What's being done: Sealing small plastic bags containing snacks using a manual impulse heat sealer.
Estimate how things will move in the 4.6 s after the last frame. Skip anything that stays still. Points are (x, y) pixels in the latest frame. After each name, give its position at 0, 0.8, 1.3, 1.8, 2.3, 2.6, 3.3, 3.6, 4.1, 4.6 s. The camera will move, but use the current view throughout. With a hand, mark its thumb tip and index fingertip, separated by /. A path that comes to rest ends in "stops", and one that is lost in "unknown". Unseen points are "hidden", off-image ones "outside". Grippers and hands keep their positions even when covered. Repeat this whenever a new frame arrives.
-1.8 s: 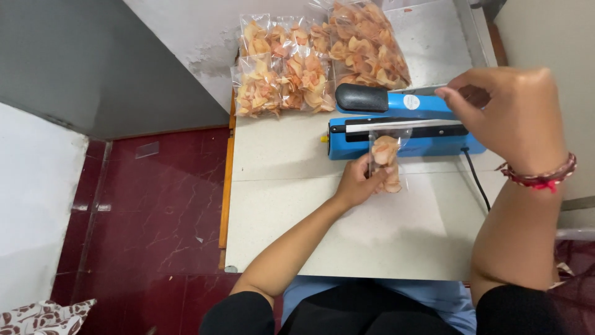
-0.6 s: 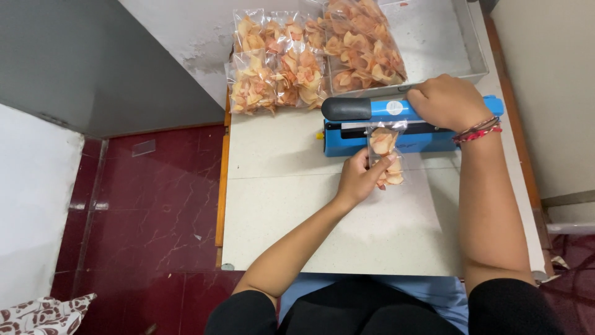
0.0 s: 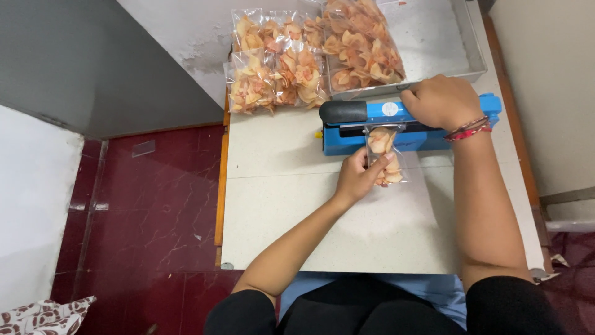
blue impulse heat sealer: (409, 123) (409, 124) (408, 122) (403, 115) (402, 114) (403, 115) (403, 114) (405, 108) stops
left hand: (393, 154)/(386, 157) (375, 151)/(374, 166) (371, 147)/(375, 157) (368, 148)/(376, 139) (366, 148)/(376, 136) (370, 150)/(377, 143) (374, 154)/(377, 141) (374, 155)/(377, 142) (376, 161)/(375, 149) (378, 178)/(377, 152)
right hand: (410, 93)/(423, 117) (411, 96)/(425, 118) (412, 94)/(426, 116) (402, 83)/(423, 106) (399, 79)/(422, 105) (400, 79)/(421, 104) (399, 79)/(424, 107) (410, 73)/(430, 96) (416, 63)/(434, 89) (395, 103)/(399, 102)

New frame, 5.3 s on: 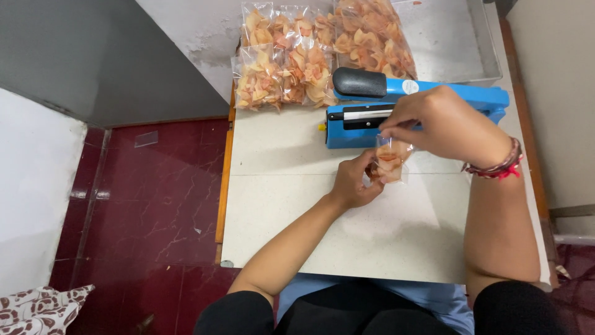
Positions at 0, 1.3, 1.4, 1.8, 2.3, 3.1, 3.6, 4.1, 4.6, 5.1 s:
left hand: (386, 179)/(382, 156) (385, 173)/(380, 148) (384, 173)/(380, 147) (384, 172)/(380, 146) (385, 172)/(380, 147) (386, 173)/(385, 152) (388, 175)/(385, 151) (388, 174)/(384, 150) (387, 161)/(387, 149) (389, 158)/(390, 148)
right hand: (385, 133)/(383, 134) (403, 130)/(399, 128) (410, 131)/(407, 134) (411, 128)/(407, 129) (419, 123)/(417, 130) (398, 127)/(393, 134) (404, 128)/(404, 138) (407, 128)/(407, 135) (427, 64)/(439, 62) (437, 76)/(416, 91)

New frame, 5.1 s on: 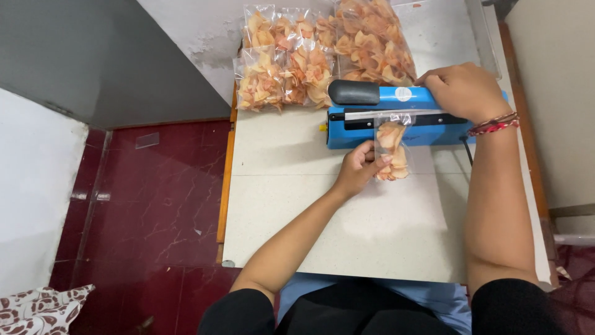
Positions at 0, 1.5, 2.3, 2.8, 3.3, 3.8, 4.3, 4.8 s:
right hand: (437, 77)/(416, 92) (423, 81)/(439, 109) (420, 79)/(439, 108) (416, 76)/(440, 110) (422, 79)/(441, 110) (417, 77)/(438, 109) (415, 75)/(440, 111) (420, 79)/(440, 111)

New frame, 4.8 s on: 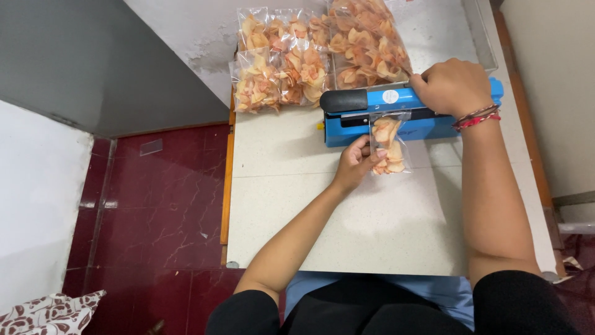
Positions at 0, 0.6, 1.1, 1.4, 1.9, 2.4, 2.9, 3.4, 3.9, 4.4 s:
small clear bag of chips: (388, 144) (388, 144) (391, 147) (395, 151) (389, 155) stops
left hand: (385, 152)/(385, 139) (385, 152)/(385, 140) (390, 161)/(388, 150) (394, 172)/(390, 148) (389, 174)/(383, 153) stops
right hand: (414, 74)/(436, 104) (406, 70)/(436, 105) (430, 67)/(428, 93) (429, 60)/(428, 59) (386, 130)/(380, 127) (381, 134)/(381, 138) (390, 131)/(387, 129) (388, 132)/(384, 136) (393, 131)/(392, 135) (406, 130)/(406, 130)

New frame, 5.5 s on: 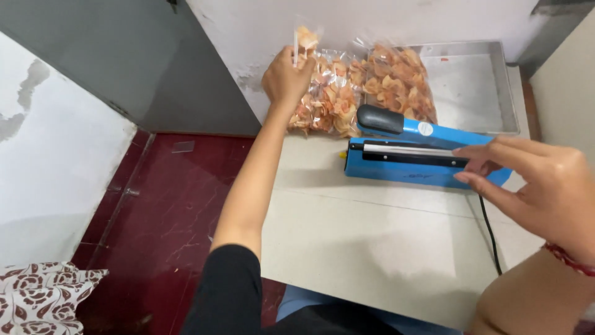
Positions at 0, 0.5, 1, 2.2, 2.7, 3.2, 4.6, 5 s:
small clear bag of chips: (306, 44) (313, 61) (319, 50) (333, 58) (331, 57) (334, 58) (351, 71) (351, 71)
small clear bag of chips: hidden hidden hidden hidden hidden hidden (360, 54) (363, 78)
left hand: (311, 57)/(300, 64) (321, 63)/(304, 57) (324, 51)/(316, 49) (337, 63)/(325, 60) (335, 63)/(326, 59) (337, 64)/(329, 55) (341, 65)/(330, 46) (386, 96)/(370, 68)
right hand: (457, 179)/(459, 160) (463, 190)/(459, 167) (466, 187)/(465, 164) (414, 113)/(418, 116) (352, 57)/(353, 33) (359, 59)/(348, 42) (365, 29)/(367, 29) (369, 45)/(381, 45)

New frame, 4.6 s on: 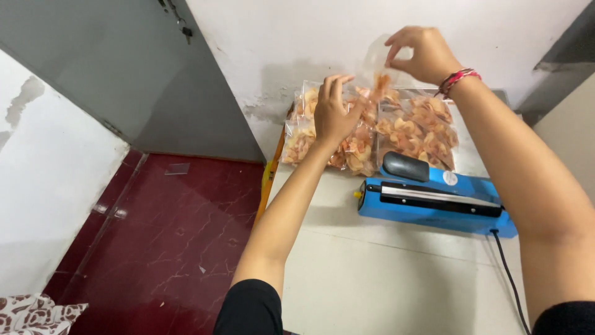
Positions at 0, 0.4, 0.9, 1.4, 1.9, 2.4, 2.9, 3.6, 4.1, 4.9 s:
small clear bag of chips: (380, 86) (401, 115) (430, 206) (427, 231) (418, 232) (417, 231) (413, 226) (416, 230) stops
left hand: (364, 96)/(353, 77) (424, 134)/(402, 104) (447, 220)/(439, 203) (437, 237)/(413, 237) (426, 233)/(417, 227) (429, 234)/(418, 220) (425, 229)/(415, 222) (425, 233)/(416, 230) (427, 235)/(420, 227) (422, 227)/(417, 221)
right hand: (386, 62)/(389, 63) (412, 86)/(425, 87) (457, 190)/(460, 194) (449, 216)/(452, 211) (443, 228)/(444, 221) (433, 238)/(431, 231) (433, 229)/(430, 232) (435, 227)/(434, 223) (438, 226)/(437, 228) (435, 232)/(435, 229)

